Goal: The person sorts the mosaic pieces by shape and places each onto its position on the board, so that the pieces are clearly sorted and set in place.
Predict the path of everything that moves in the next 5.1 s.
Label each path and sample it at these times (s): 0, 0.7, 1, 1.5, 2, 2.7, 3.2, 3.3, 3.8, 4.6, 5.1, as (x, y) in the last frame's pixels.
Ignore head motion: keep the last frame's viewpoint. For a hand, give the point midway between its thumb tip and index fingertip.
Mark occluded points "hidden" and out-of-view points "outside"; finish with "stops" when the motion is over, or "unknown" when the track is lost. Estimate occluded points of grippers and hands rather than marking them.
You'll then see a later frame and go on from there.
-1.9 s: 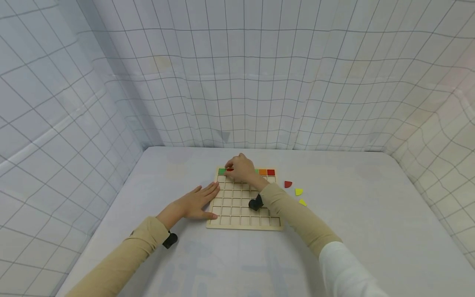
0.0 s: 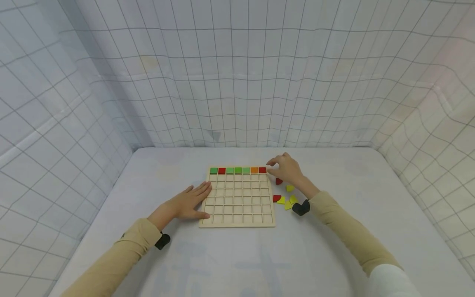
red quarter-circle tile: (279, 181) (278, 182) (279, 182) (278, 183) (278, 183) (278, 181) (275, 177) (274, 176) (268, 176) (265, 177) (264, 176)
right hand: (260, 168) (270, 177) (273, 181) (273, 185) (273, 185) (273, 183) (270, 179) (269, 178) (262, 178) (258, 178) (258, 178)

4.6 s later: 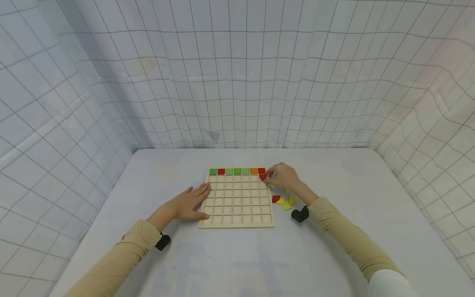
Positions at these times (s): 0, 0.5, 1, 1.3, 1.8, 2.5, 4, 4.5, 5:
right hand: (257, 178) (257, 178) (257, 177) (257, 177) (257, 177) (268, 177) (281, 190) stops

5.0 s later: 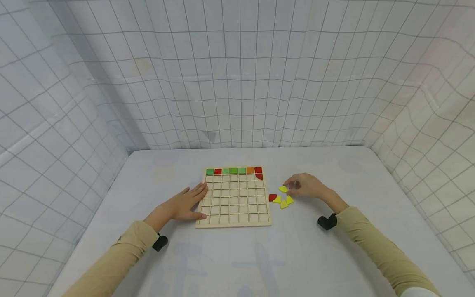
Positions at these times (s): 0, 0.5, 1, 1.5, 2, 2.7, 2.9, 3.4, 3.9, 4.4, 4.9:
yellow quarter-circle tile: (284, 189) (283, 188) (281, 185) (275, 181) (267, 177) (255, 176) (253, 175) stops
right hand: (278, 190) (278, 190) (276, 186) (269, 183) (261, 179) (250, 178) stops

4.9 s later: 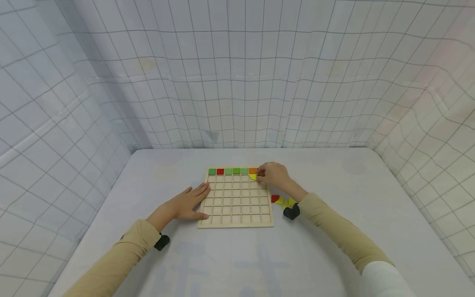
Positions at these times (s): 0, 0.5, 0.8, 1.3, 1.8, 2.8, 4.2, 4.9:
right hand: (249, 176) (255, 177) (260, 179) (266, 185) (268, 191) (265, 198) (268, 199) (270, 201)

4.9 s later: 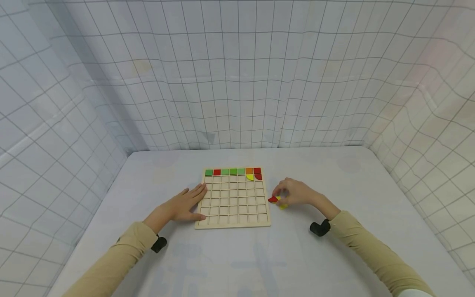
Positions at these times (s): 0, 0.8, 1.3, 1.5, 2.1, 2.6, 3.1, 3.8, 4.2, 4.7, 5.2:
red quarter-circle tile: (273, 200) (271, 190) (264, 184) (261, 182) (251, 178) (245, 177) stops
right hand: (267, 201) (265, 192) (258, 186) (255, 184) (245, 179) (239, 178) (237, 178) (236, 178) (236, 178) (236, 177) (243, 176)

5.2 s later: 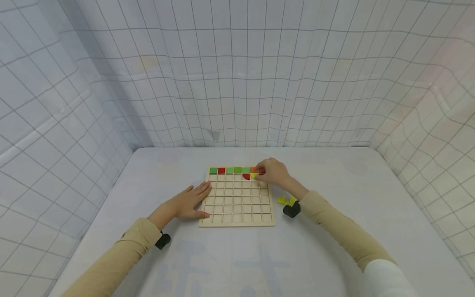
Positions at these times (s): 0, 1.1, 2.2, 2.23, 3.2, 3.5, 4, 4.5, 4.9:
right hand: (248, 175) (276, 186) (287, 198) (287, 198) (286, 199) (284, 200) (284, 198) (286, 198) (288, 200)

